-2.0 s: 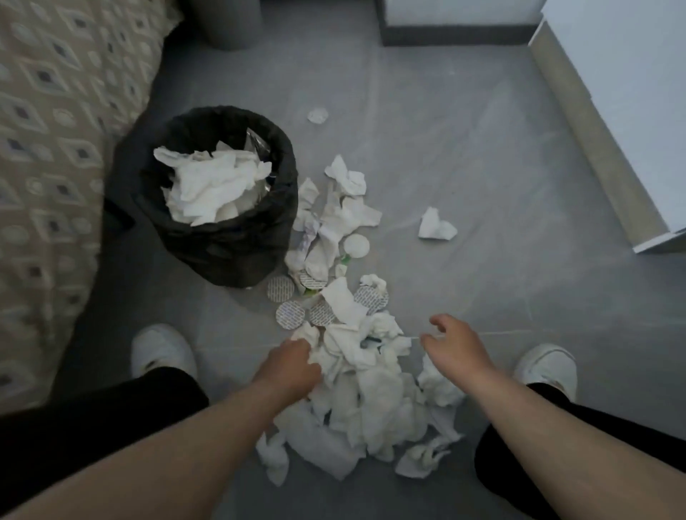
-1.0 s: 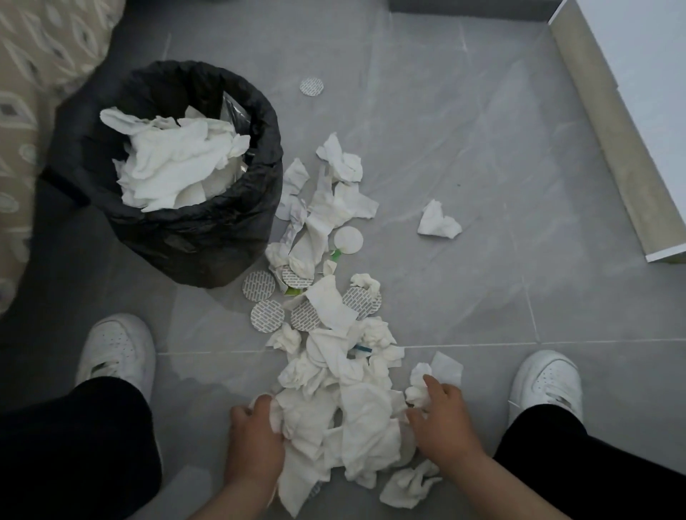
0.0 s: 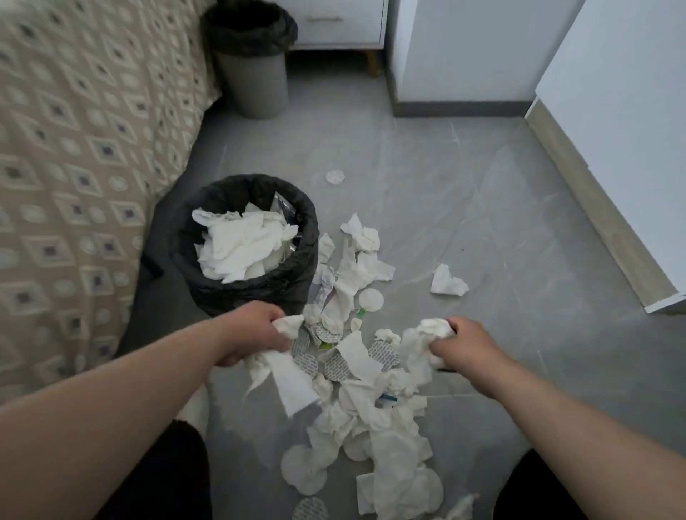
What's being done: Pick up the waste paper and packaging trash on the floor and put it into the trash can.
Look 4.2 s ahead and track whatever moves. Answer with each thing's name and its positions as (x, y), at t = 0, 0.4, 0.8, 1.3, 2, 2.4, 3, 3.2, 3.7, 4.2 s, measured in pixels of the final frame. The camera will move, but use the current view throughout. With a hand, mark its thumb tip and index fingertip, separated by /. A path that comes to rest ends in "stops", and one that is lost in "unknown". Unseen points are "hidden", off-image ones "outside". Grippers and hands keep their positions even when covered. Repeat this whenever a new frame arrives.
bunch of white tissues: (281, 362) (236, 249) (241, 241) (245, 242) (234, 252) stops
wad of crumpled white tissue: (423, 345) (344, 250) (353, 237) (336, 243) (236, 235) (234, 237) (243, 230) stops
round printed foil seals: (311, 510) (311, 510) (311, 510) (311, 510) (311, 510) (311, 510) (311, 510) (311, 510) (321, 506) (330, 494)
left hand: (286, 351)/(288, 342) (225, 227)/(223, 219) (223, 206)/(214, 212) (261, 260)/(254, 251) (211, 267)/(178, 222) (209, 270)/(182, 227) (330, 380)/(312, 361) (341, 492)/(304, 420) (321, 514)/(329, 443) outside/(337, 480)
right hand: (437, 348)/(428, 340) (350, 245)/(350, 239) (349, 234)/(345, 219) (333, 243)/(327, 230) (221, 221)/(235, 192) (214, 251)/(226, 216) (412, 401)/(419, 373) (422, 453)/(431, 426) outside/(395, 457) (416, 485)/(394, 451)

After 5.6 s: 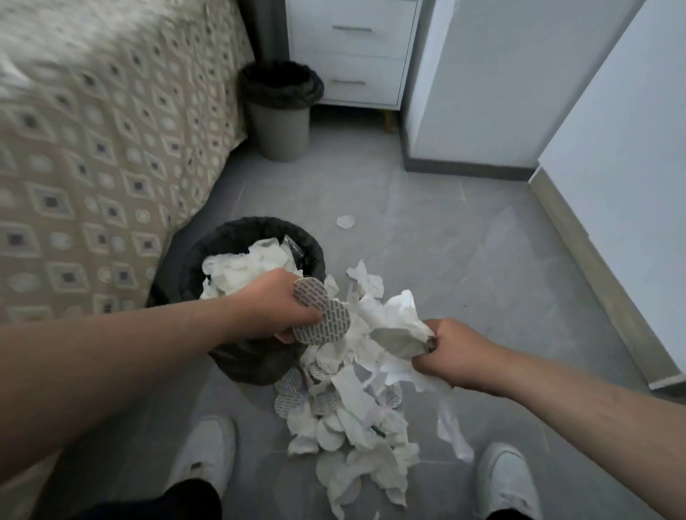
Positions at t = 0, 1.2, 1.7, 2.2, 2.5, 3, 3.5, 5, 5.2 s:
trash can with black liner: (252, 295) (252, 295) (252, 295) (252, 295) (252, 295) (252, 295) (241, 295) (226, 320) (226, 320)
round printed foil seals: (320, 313) (248, 275) (256, 318) (256, 318) (251, 319) (252, 270) (244, 302) stops
large bunch of long white tissues: (407, 343) (383, 313) (335, 264) (238, 259) (216, 266) stops
handful of tissue and round seals: hidden hidden hidden hidden hidden hidden (280, 392) (323, 399) (322, 405)
bunch of tissue, seals and blue scrap: hidden hidden hidden hidden hidden hidden (346, 368) (386, 380) (387, 388)
left hand: (322, 316)/(315, 314) (253, 282)/(222, 247) (218, 311)/(213, 266) (221, 308)/(212, 269) (217, 310)/(208, 273) (221, 316)/(217, 281) (217, 331)/(196, 334) (334, 433)/(326, 407) (334, 436)/(325, 393)
right hand: (421, 357)/(419, 359) (392, 339)/(387, 336) (340, 284)/(333, 279) (240, 272)/(256, 240) (238, 330)/(235, 294) (242, 275)/(251, 257) (285, 265)/(291, 232) (376, 434)/(381, 377) (383, 438)/(380, 394)

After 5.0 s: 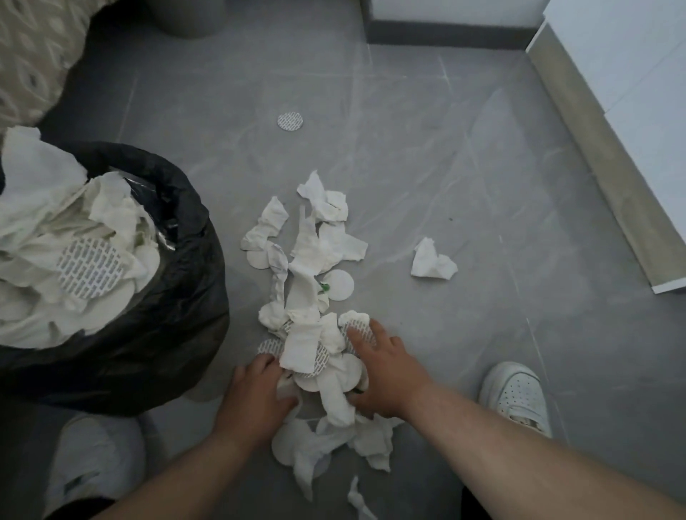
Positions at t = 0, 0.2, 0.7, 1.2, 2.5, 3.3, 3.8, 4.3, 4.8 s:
handful of tissue and round seals: (279, 359) (278, 367) (288, 388) (254, 338) (83, 251) (74, 275) (74, 275) (74, 275) hidden
bunch of tissue, seals and blue scrap: (355, 332) (358, 340) (375, 352) (390, 285) (226, 260) (81, 276) (49, 240) stops
left hand: (296, 398)/(283, 367) (296, 402)/(280, 351) (302, 395)/(284, 374) (282, 335)/(279, 327) (13, 285)/outside outside (5, 287)/(69, 176) (297, 465)/(285, 377) (323, 463)/(289, 378)
right hand: (348, 395)/(350, 324) (358, 396)/(350, 344) (373, 362)/(372, 344) (379, 289)/(375, 263) (214, 256)/(213, 231) (51, 320)/(69, 232) (203, 244)/(234, 155) outside/(356, 453) (359, 482)/(356, 390)

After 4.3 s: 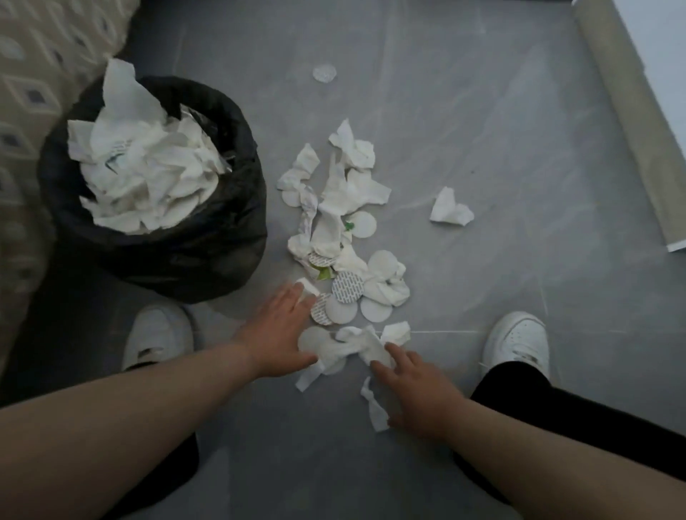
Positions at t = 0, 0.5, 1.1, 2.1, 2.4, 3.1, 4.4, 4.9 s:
paper scrap with round seals: (311, 300) (306, 307) (317, 329) (322, 338) (318, 339) (305, 246) (105, 126) (77, 147)
tissue strips with white disc: (367, 345) (368, 344) (366, 334) (374, 325) (386, 321) (380, 330) (245, 111) (150, 146)
left hand: (322, 354)/(314, 289) (341, 363)/(316, 296) (323, 349)/(315, 314) (319, 343)/(321, 330) (318, 337)/(318, 336) (304, 269)/(305, 261) (117, 142)/(69, 107) (83, 198)/(59, 149)
right hand: (386, 418)/(370, 356) (370, 379)/(373, 307) (377, 348)/(373, 313) (382, 334)/(378, 311) (394, 317)/(391, 306) (386, 332)/(383, 327) (234, 125)/(217, 93) (123, 151)/(147, 129)

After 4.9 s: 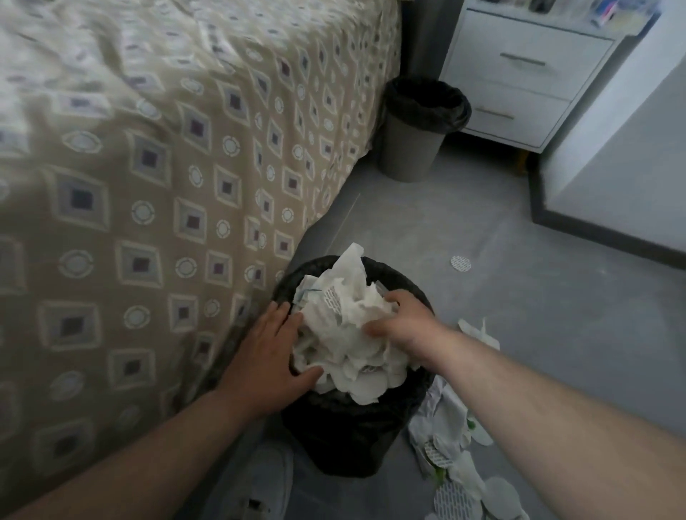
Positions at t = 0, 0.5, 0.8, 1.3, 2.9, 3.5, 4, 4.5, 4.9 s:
tissue strips with white disc: (364, 322) (340, 340) (338, 335) (364, 348) (364, 348) hidden hidden hidden hidden
tissues with green wrapper: (442, 434) (442, 434) (442, 434) (442, 434) (461, 474) (408, 307) (338, 344) (357, 347) (342, 328)
white and printed round seals: (502, 500) (502, 500) (502, 500) (502, 500) (496, 514) (518, 361) (510, 368) (502, 381) (396, 339)
left hand: (325, 367)/(304, 305) (325, 384)/(297, 301) (321, 389)/(294, 303) (385, 392)/(364, 304) (459, 445)/(463, 457) (425, 323)/(429, 311) (338, 332)/(321, 317) (383, 333)/(345, 298) (333, 364)/(301, 305)
right hand: (358, 330)/(369, 309) (318, 366)/(343, 306) (307, 384)/(330, 330) (418, 372)/(420, 315) (505, 508)/(514, 496) (535, 371)/(548, 351) (534, 385)/(535, 361) (533, 398)/(533, 374) (412, 344)/(422, 329)

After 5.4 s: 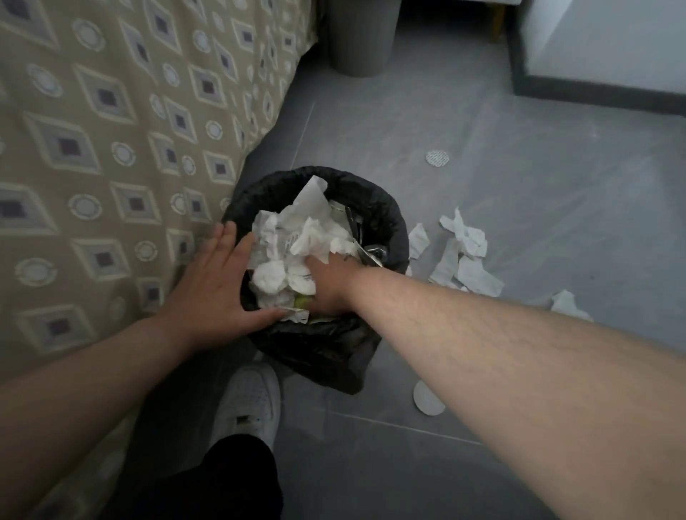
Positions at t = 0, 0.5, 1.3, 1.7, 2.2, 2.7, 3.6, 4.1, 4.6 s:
white and printed round seals: (322, 263) (322, 247) (328, 236) stops
small white tissue scrap: (352, 341) (352, 341) (345, 338) (374, 352) (374, 354) (402, 348) hidden hidden hidden
round seals with green scrap: (440, 360) (440, 360) (440, 360) (435, 364) (439, 377) (480, 328) (366, 191) (307, 213) (363, 208)
left hand: (287, 311)/(251, 227) (265, 290)/(233, 227) (352, 354)/(358, 345) (375, 355)/(377, 353) (376, 357)/(378, 352) (412, 348)/(413, 337) (284, 275)/(239, 211) (256, 257)/(237, 214) (475, 320)/(463, 273)
right hand: (290, 308)/(305, 254) (327, 276)/(316, 228) (461, 381)/(468, 332) (430, 408)/(429, 335) (469, 404)/(465, 391) (487, 343)/(495, 353) (366, 226)/(366, 219) (295, 250)/(305, 206) (494, 332)/(496, 319)

